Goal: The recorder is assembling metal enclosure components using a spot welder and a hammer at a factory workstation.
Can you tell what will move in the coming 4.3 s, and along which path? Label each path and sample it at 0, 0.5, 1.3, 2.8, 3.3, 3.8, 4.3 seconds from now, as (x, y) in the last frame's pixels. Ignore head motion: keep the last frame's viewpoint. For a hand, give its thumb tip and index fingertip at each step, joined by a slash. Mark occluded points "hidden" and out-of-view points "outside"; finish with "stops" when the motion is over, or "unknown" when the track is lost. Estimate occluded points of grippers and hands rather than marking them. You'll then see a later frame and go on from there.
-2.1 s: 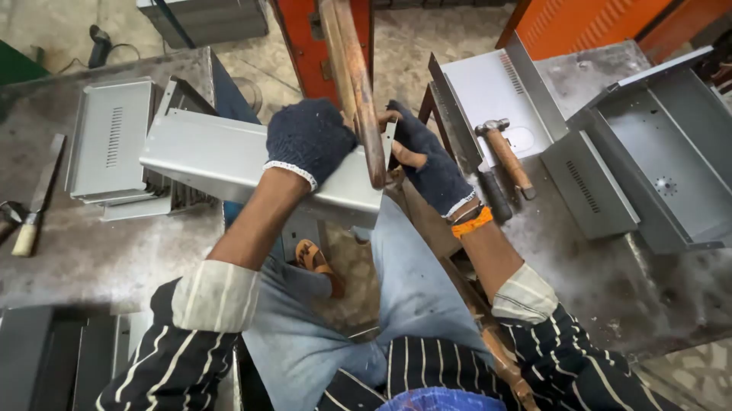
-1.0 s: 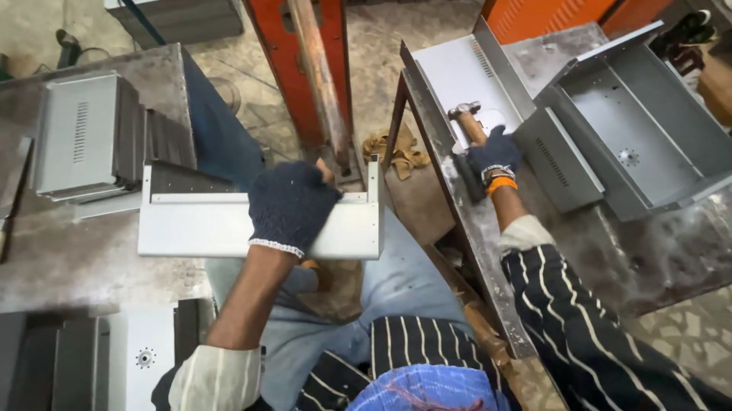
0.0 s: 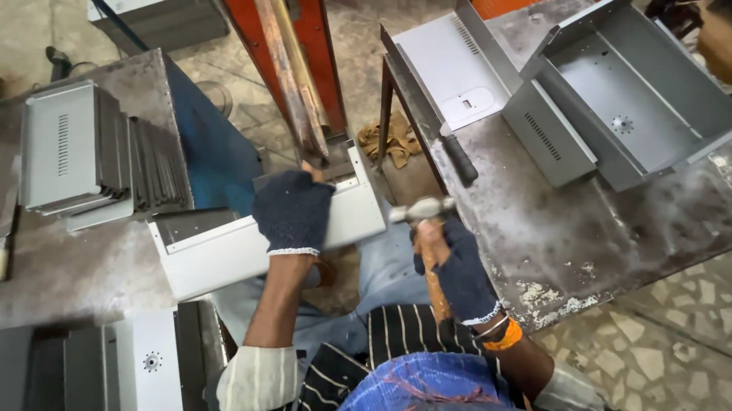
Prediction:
grey sheet-metal enclosure with vented end: (269, 228) (280, 227) (469, 213) (543, 98) stops
ball-peen hammer with light wooden handle: (430, 251) (469, 112) (444, 130) stops
grey sheet-metal enclosure with keyhole slots: (146, 360) (146, 360) hidden outside (111, 332) (309, 91) (398, 121)
left hand: (322, 172)/(310, 191) (322, 178)/(313, 199) (532, 185)/(516, 221) (189, 366)/(187, 371) (130, 314)/(110, 316) (282, 221)/(268, 203) (366, 195)/(363, 185)
right hand: (430, 223)/(415, 228) (463, 115)/(470, 112) (590, 109)/(569, 141) (240, 312)/(225, 296) (186, 327)/(114, 326) (342, 207)/(340, 198) (385, 194)/(385, 177)

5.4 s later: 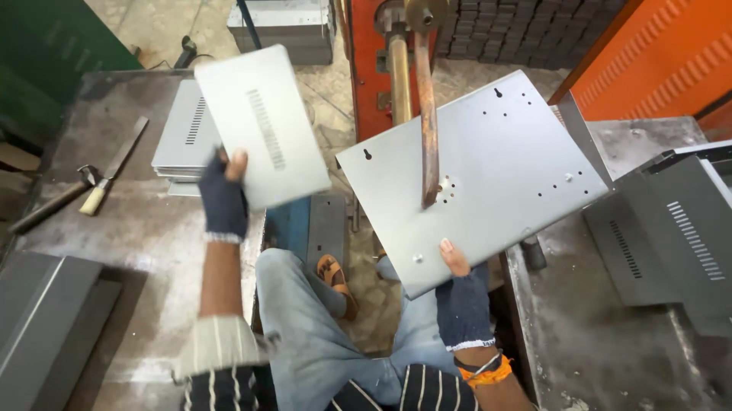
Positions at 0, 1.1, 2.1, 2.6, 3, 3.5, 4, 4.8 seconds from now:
grey sheet-metal enclosure with keyhole slots: (475, 180) (473, 187) (462, 182) (472, 170) (467, 179) (461, 177) (465, 140) (468, 127)
small grey vented side panel: (264, 127) (365, 249) (392, 264) (361, 249) (367, 244) (375, 239) (395, 192) (397, 166)
left hand: (249, 158)/(251, 156) (348, 235)/(374, 241) (388, 256)/(361, 211) (341, 239)/(367, 259) (348, 227)/(374, 225) (376, 246)/(377, 225) (437, 252)/(372, 191) (429, 233)/(373, 164)
right hand: (448, 281)/(441, 249) (450, 255)/(456, 238) (452, 246)/(450, 235) (458, 245)/(452, 230) (455, 245)/(457, 230) (459, 239)/(454, 226) (460, 189)/(468, 178) (462, 179)/(452, 177)

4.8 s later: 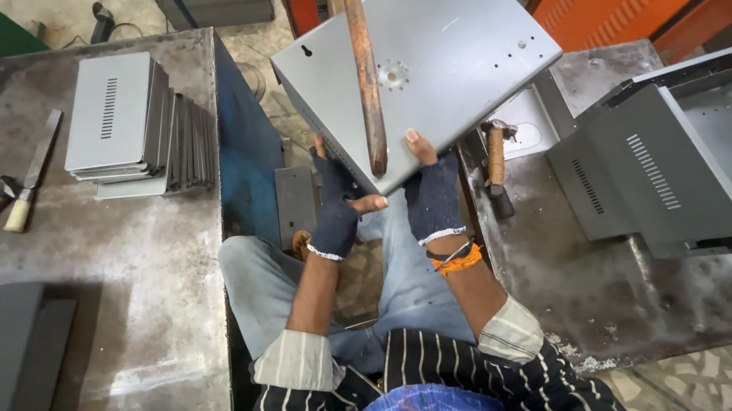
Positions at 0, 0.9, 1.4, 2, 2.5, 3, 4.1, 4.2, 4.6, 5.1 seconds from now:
grey sheet-metal enclosure with keyhole slots: (414, 78) (421, 78) (413, 113) (430, 104) (432, 92) (430, 92) (430, 86) (433, 92) (433, 103) (435, 81)
small grey vented side panel: (325, 139) (329, 141) (354, 212) (419, 202) (422, 195) (423, 193) (426, 191) (431, 196) (433, 207) (446, 178)
left hand: (388, 202)/(319, 133) (391, 206)/(315, 138) (299, 186)/(264, 158) (337, 177)/(350, 154) (343, 177)/(350, 151) (342, 178)/(350, 159) (344, 178)/(349, 161) (347, 183)/(353, 169) (349, 203)/(354, 181) (388, 189)/(359, 146)
right hand: (414, 138)/(406, 137) (414, 146)/(411, 138) (445, 181)/(441, 166) (501, 132)/(475, 132) (502, 129)/(480, 126) (502, 125)/(481, 125) (501, 120)/(482, 119) (503, 124)/(478, 123) (503, 124)/(478, 124) (509, 95)/(479, 92)

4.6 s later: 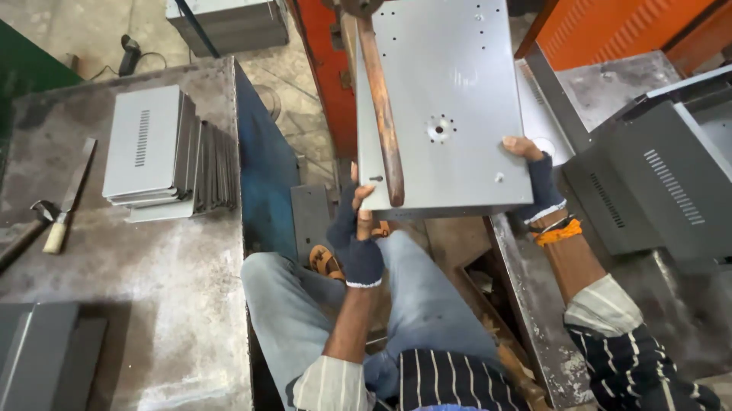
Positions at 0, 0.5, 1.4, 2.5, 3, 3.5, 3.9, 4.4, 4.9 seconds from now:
ball-peen hammer with light wooden handle: (530, 169) (530, 169) (530, 169) (530, 169) (530, 169) (527, 171) (536, 171) outside (531, 171)
grey sheet-metal enclosure with keyhole slots: (443, 112) (444, 91) (411, 107) (368, 100) (416, 155) (400, 201) (398, 217) (399, 220) (401, 184)
small grey vented side panel: (446, 211) (458, 184) (417, 207) (359, 198) (366, 218) (367, 252) (364, 259) (369, 264) (365, 241)
left hand: (365, 208)/(369, 188) (402, 195)/(374, 154) (336, 210)/(329, 183) (281, 197)/(294, 204) (353, 186)/(327, 169) (372, 212)/(341, 205) (365, 204)/(342, 211) (367, 209)/(342, 217) (369, 216)/(319, 192)
right hand: (511, 130)/(487, 131) (516, 103)/(487, 101) (481, 130)/(468, 124) (437, 132)/(423, 127) (455, 181)/(437, 179) (498, 173)/(534, 151) (509, 182)/(521, 185) (448, 268)/(456, 236) (508, 165)/(507, 170)

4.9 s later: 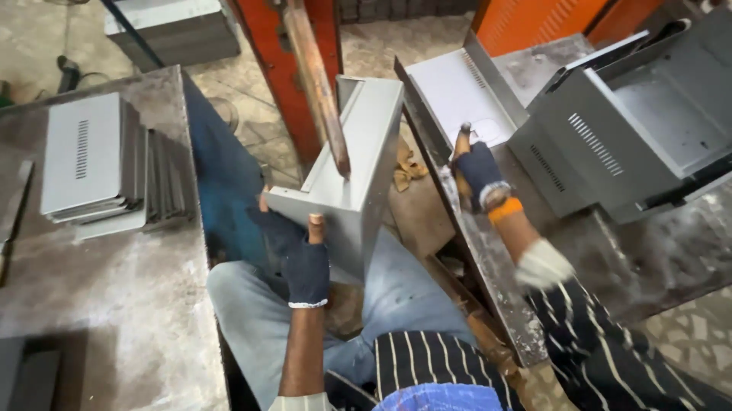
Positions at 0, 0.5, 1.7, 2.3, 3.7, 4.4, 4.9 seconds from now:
grey sheet-metal enclosure with keyhole slots: (347, 177) (367, 186) (422, 129) (425, 129) (424, 148) (365, 242) (237, 162)
small grey vented side panel: (318, 234) (305, 214) (335, 191) (339, 191) (331, 207) (365, 241) (351, 178)
left hand: (319, 210)/(269, 192) (306, 190)/(279, 164) (343, 190)/(319, 147) (344, 191)/(324, 149) (271, 170)/(320, 153) (264, 225)/(281, 236) (305, 136)/(284, 150)
right hand: (454, 156)/(454, 162) (418, 113)/(419, 98) (366, 120)/(398, 135) (368, 127)/(390, 137) (362, 145)/(388, 160) (435, 185)/(406, 176) (351, 192)/(355, 131)

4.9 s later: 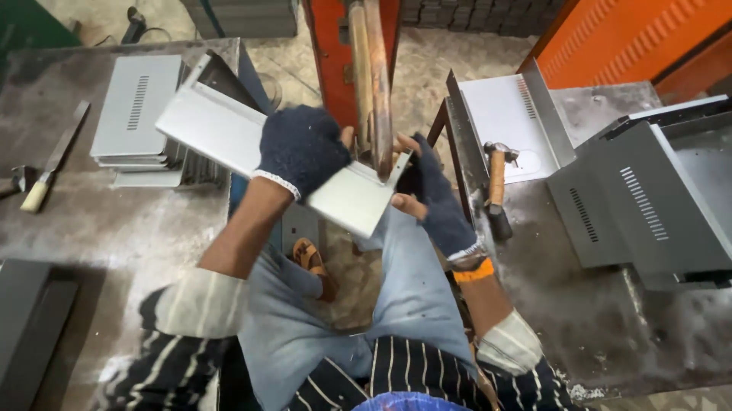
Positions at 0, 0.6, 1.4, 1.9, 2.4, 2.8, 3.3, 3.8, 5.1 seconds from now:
grey sheet-metal enclosure with keyhole slots: (284, 148) (277, 145) (278, 151) (278, 157) (282, 148) (289, 141) (291, 154) (295, 227) outside
small grey vented side panel: (392, 186) (392, 175) (396, 176) (394, 178) (396, 165) (402, 160) (399, 180) (418, 238) outside
left hand: (355, 135)/(331, 144) (343, 128)/(324, 144) (346, 136)/(326, 147) (346, 140)/(328, 148) (350, 118)/(332, 130) (359, 120)/(342, 123) (358, 133)/(343, 138) (368, 196)/(349, 207) (686, 371)/outside
right hand: (389, 201)/(406, 139) (383, 195)/(398, 141) (386, 194)/(405, 137) (384, 196)/(397, 150) (397, 161)/(393, 131) (405, 155)/(403, 127) (402, 177)/(409, 140) (425, 248)/(429, 172) outside

